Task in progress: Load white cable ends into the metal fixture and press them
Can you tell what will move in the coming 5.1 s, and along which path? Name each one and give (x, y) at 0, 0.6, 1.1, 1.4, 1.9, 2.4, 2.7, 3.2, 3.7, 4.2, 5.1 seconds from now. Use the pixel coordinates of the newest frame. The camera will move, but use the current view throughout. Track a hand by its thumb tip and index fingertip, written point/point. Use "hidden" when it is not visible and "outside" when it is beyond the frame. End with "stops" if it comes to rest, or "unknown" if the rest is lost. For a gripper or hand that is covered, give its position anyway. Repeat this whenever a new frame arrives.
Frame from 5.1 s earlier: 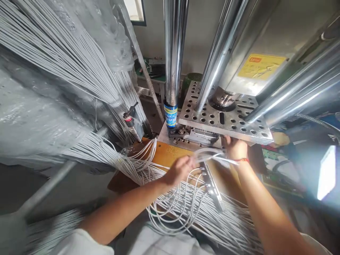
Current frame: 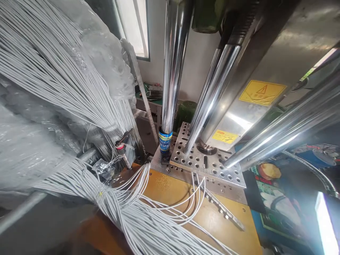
metal fixture bar: (224, 210) (224, 210) (224, 210) (224, 210) (224, 210) (224, 210) (224, 210) (224, 210) (217, 210) (213, 214) (216, 217)
small bunch of white cables: hidden (210, 237) (205, 235) (213, 242) outside (204, 252) outside (202, 253) (195, 234) (196, 237) (197, 244)

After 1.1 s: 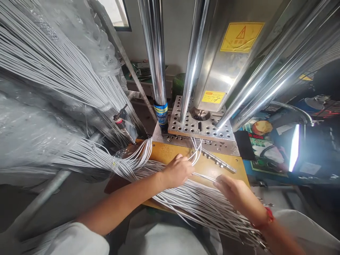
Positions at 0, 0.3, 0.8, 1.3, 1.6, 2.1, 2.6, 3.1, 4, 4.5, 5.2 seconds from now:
metal fixture bar: (218, 161) (218, 161) (218, 161) (218, 161) (218, 161) (218, 161) (214, 162) (211, 165) (213, 166) stops
small bunch of white cables: (203, 176) (210, 179) (202, 194) (202, 185) (208, 188) (201, 186) (196, 178) (197, 180) (199, 185) stops
left hand: (193, 176)/(191, 175) (197, 181)/(198, 181) (208, 201)/(202, 208) (205, 186)/(203, 192) (211, 192)/(208, 197) (212, 180)/(210, 187) (211, 172)/(206, 175) unknown
right hand: (215, 181)/(218, 187) (223, 183)/(223, 186) (207, 178)/(206, 180) (229, 183)/(233, 177) (233, 172)/(229, 161) (218, 174)/(211, 165) (220, 171)/(220, 169) (216, 177)/(213, 172) stops

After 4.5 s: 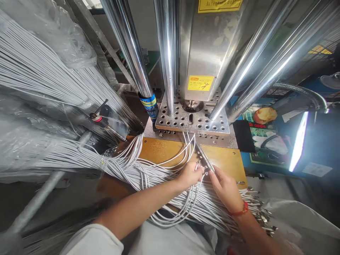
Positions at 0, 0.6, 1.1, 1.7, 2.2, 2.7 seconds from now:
right hand: (211, 172)/(208, 167) (211, 172)/(208, 168) (214, 172)/(211, 168) (213, 173)/(210, 169) (213, 175)/(210, 171) (216, 179)/(213, 172)

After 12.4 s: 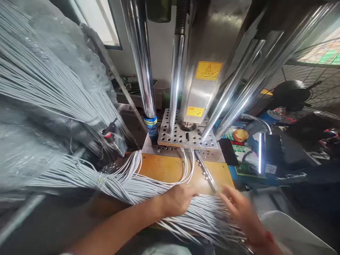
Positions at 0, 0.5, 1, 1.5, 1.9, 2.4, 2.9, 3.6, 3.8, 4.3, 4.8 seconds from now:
metal fixture bar: (206, 172) (206, 172) (206, 172) (206, 172) (206, 172) (206, 172) (206, 172) (195, 163) (192, 164) stops
small bunch of white cables: (188, 166) (158, 153) stops
small bunch of white cables: hidden hidden (189, 183) (179, 179) (185, 208) (180, 200) (180, 198) (180, 192) (180, 193) stops
left hand: (187, 201)/(195, 203) (164, 172)/(166, 171) (174, 178)/(173, 182) (170, 175)/(170, 179) (181, 223)/(178, 224) (191, 191)/(190, 198) (196, 185)/(193, 191) (191, 180)/(191, 183) (195, 181)/(194, 185) stops

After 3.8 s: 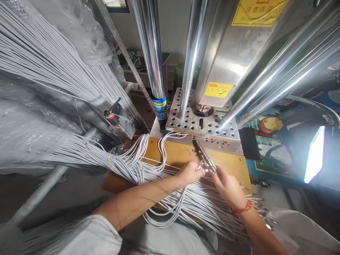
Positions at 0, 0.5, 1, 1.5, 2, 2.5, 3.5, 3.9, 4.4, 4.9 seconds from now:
left hand: (205, 172)/(204, 176) (206, 173)/(205, 177) (206, 174)/(205, 178) (205, 174)/(207, 178) (198, 160)/(199, 166) (201, 165)/(198, 170) unknown

